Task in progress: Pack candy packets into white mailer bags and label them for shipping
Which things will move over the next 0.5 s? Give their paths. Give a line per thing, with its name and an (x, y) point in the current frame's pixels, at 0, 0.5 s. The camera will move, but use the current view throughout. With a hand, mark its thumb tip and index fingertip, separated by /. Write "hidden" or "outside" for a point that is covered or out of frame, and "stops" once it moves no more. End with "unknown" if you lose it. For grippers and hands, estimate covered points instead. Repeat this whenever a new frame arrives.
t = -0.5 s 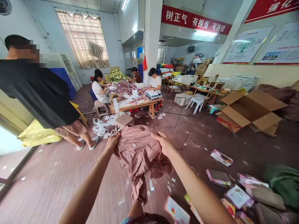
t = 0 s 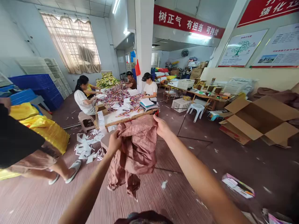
pink woven sack: (135, 147) (150, 118)
left hand: (127, 132)/(127, 132) (150, 100)/(149, 100)
right hand: (150, 115)/(149, 118) (151, 111)/(153, 108)

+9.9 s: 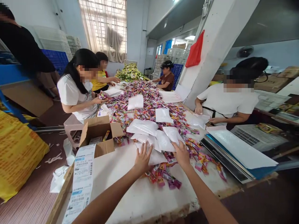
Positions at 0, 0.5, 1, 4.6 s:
strip of shipping labels: (82, 180) (82, 180) (82, 180) outside
white mailer bag: (153, 156) (138, 156) (122, 198) (109, 206)
white mailer bag: (164, 141) (185, 151) (168, 158) (152, 202)
white mailer bag: (174, 135) (187, 140) (187, 144) (187, 144)
left hand: (151, 169)/(153, 147) (121, 161)/(128, 155) (99, 201)/(109, 206) outside
right hand: (175, 151)/(173, 142) (200, 165)/(197, 154) (167, 167)/(163, 159) (105, 183)/(106, 176)

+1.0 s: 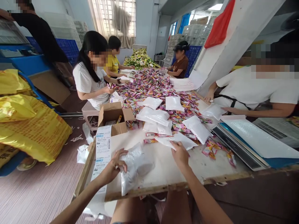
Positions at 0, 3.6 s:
strip of shipping labels: (102, 154) (63, 209)
white mailer bag: (135, 167) (125, 171)
white mailer bag: (177, 141) (161, 172)
left hand: (117, 167)/(125, 171) (73, 188)/(76, 192)
right hand: (175, 148)/(172, 141) (121, 155)/(121, 150)

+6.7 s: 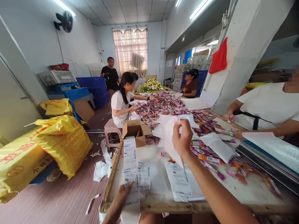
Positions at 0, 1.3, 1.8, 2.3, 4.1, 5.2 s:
strip of shipping labels: (131, 167) (120, 189) (131, 174) (141, 173) (129, 177) (134, 173)
white mailer bag: (171, 140) (160, 182) (160, 182) (160, 182) hidden hidden
white mailer bag: (176, 144) (176, 144) (176, 144) (174, 142) (186, 188) (185, 191)
printed shipping label: hidden (167, 175) (152, 182) hidden hidden hidden
printed shipping label: hidden hidden hidden hidden (186, 176) (183, 191)
left hand: (133, 181)/(135, 185) (117, 178)/(120, 176) (131, 180)/(133, 181) (148, 188)/(147, 197) (128, 175)/(129, 170) (136, 182)/(136, 180)
right hand: (175, 128)/(174, 133) (174, 157)/(177, 156) (149, 202)/(149, 170) (183, 148)/(181, 145) (183, 168)/(185, 167) (165, 158)/(171, 165)

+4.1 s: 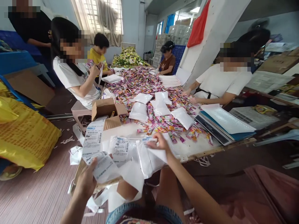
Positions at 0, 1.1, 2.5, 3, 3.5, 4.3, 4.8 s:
strip of shipping labels: (99, 161) (104, 156) hidden hidden hidden (112, 147) (96, 163)
white mailer bag: (183, 118) (183, 118) (183, 118) (183, 118) (179, 113) (134, 149) (134, 149)
printed shipping label: (154, 148) (152, 159) hidden hidden hidden hidden hidden
printed shipping label: hidden hidden hidden hidden hidden (116, 168) (128, 149)
left hand: (97, 159)/(99, 153) (106, 164)/(107, 161) unknown
right hand: (152, 142)/(154, 140) (138, 135)/(144, 140) outside (192, 128)/(194, 129) (184, 120)/(183, 123) (123, 162)/(117, 160) (132, 143)/(134, 139)

